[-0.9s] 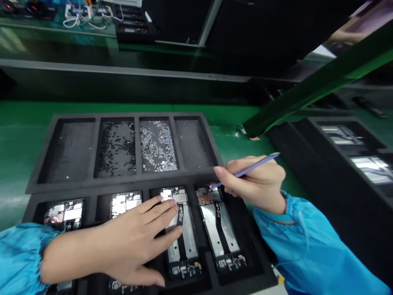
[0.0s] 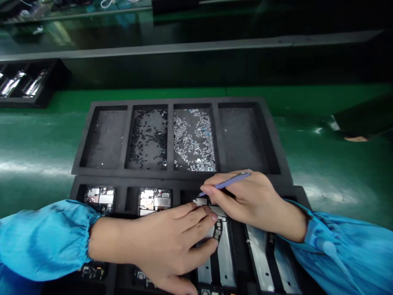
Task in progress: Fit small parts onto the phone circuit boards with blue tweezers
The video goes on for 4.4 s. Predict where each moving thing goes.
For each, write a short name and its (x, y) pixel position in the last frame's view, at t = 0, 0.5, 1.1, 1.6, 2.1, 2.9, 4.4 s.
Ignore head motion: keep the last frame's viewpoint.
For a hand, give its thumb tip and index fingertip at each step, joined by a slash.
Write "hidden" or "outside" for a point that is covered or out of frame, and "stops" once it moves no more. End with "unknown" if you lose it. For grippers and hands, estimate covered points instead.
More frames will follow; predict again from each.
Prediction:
blue tweezers: (225, 184) (222, 188) (273, 153) (223, 178) (216, 188) (157, 187) (206, 157)
left hand: outside/(216, 240) outside/(216, 238) outside/(216, 243) (198, 264)/(205, 225) (187, 251)/(196, 231) (159, 248)/(152, 216) (156, 259)/(151, 221)
right hand: (206, 186)/(207, 193) (199, 193)/(204, 198) (231, 149)/(222, 150) (205, 172)/(198, 168) (203, 178)/(190, 176) (143, 188)/(139, 192) (180, 170)/(171, 165)

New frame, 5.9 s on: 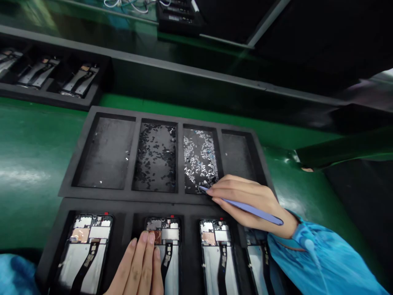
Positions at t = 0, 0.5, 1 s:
blue tweezers: (242, 206) (250, 189) hidden
right hand: (217, 198)/(206, 197) (222, 188)/(215, 193) unknown

